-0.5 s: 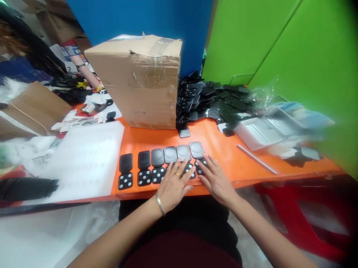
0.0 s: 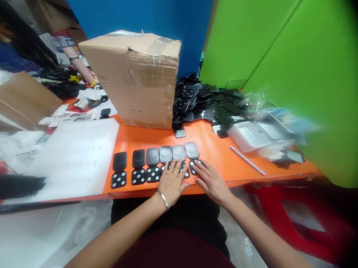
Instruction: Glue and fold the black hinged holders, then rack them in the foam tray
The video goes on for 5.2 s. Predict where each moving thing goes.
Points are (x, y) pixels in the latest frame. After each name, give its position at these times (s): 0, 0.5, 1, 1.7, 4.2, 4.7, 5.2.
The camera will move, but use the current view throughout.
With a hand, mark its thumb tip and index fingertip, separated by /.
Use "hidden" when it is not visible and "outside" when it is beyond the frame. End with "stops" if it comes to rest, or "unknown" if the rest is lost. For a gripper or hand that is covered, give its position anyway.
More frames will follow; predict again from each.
black hinged holder with white dots: (119, 170) (121, 167) (127, 167) stops
left hand: (192, 183)/(191, 164) (127, 171)/(125, 158) (133, 173)/(131, 161) (183, 180)/(183, 162) unknown
right hand: (198, 178)/(193, 165) (168, 188)/(163, 170) (154, 183)/(146, 174) (195, 176)/(191, 161) (205, 160)/(205, 152) stops

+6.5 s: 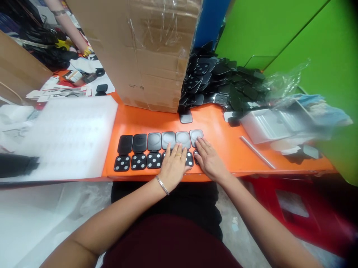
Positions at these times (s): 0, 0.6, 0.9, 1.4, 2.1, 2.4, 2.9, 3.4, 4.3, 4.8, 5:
left hand: (190, 166)/(187, 148) (191, 165)/(187, 148) (191, 164)/(187, 147) (183, 167)/(181, 146) (167, 166)/(165, 148) (139, 169)/(135, 149) unknown
right hand: (195, 154)/(194, 140) (200, 162)/(195, 142) (200, 164)/(195, 143) (199, 165)/(195, 144) (185, 162)/(182, 145) (164, 169)/(158, 152) (153, 167)/(150, 151) (185, 159)/(185, 143) (223, 152)/(220, 145) (291, 148)/(299, 142) unknown

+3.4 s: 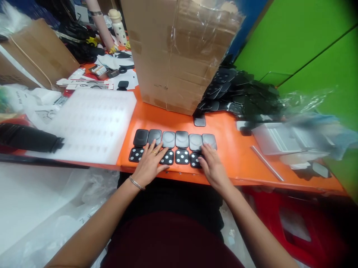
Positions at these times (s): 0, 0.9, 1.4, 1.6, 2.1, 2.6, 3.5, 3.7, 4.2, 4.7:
small white glue bottle: (296, 160) (296, 160) (304, 161) (300, 162) (286, 164) (243, 160) (236, 156) (234, 156) (235, 156) (243, 158)
left hand: (168, 164)/(168, 147) (185, 165)/(189, 152) (186, 167)/(190, 152) (189, 167)/(191, 153) (207, 175)/(213, 162) (208, 177)/(212, 163) unknown
right hand: (199, 158)/(200, 144) (236, 157)/(234, 150) (303, 163)/(312, 158) unknown

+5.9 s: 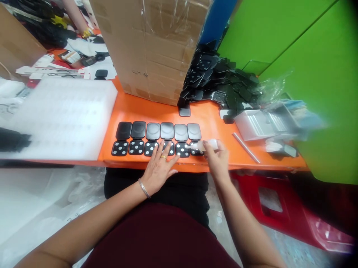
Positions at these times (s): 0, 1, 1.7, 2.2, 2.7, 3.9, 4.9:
small white glue bottle: (207, 145) (201, 150) (196, 144) (179, 139) (181, 147) (163, 142) (144, 136)
left hand: (176, 169)/(180, 156) (176, 169)/(179, 156) (164, 168)/(164, 154) (161, 168)/(163, 155) (161, 168)/(163, 155) (148, 168)/(147, 155) (137, 169)/(135, 154)
right hand: (205, 140)/(207, 146) (198, 145)/(201, 150) (192, 139)/(195, 144) (174, 138)/(180, 141) (177, 145)/(182, 148) (157, 141)/(163, 143) (138, 135)/(147, 139)

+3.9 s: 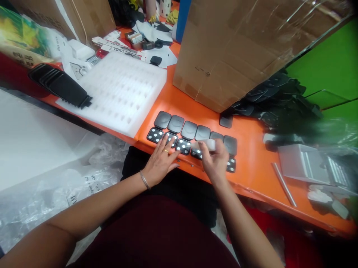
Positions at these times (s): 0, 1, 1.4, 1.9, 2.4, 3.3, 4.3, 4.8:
small white glue bottle: (206, 145) (189, 132) (189, 134) (184, 138) (171, 126) (164, 132) (283, 181) (280, 182)
left hand: (177, 163)/(181, 151) (166, 160)/(169, 145) (165, 158)/(168, 143) (163, 157)/(165, 143) (155, 154)/(156, 140) (149, 152)/(151, 137) (189, 156)/(195, 154) (192, 150)/(194, 148)
right hand: (201, 142)/(205, 146) (183, 129)/(189, 136) (184, 131)/(189, 136) (178, 137)/(182, 140) (166, 124)/(172, 128) (157, 132)/(163, 135) (276, 180)/(280, 175) (274, 177)/(279, 177)

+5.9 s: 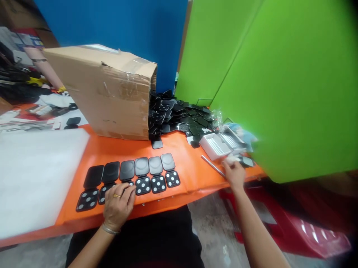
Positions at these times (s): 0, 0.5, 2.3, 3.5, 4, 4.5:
black hinged holder with white dots: (91, 188) (91, 188) (90, 192) (85, 200) (97, 216) (112, 238)
small black square plate: hidden hidden hidden (191, 160) (190, 160) (185, 166)
left hand: (133, 189)/(135, 186) (132, 191)/(135, 188) (92, 184)/(107, 179) (80, 188)/(96, 191) unknown
right hand: (224, 161)/(229, 166) (230, 163)/(240, 159) unknown

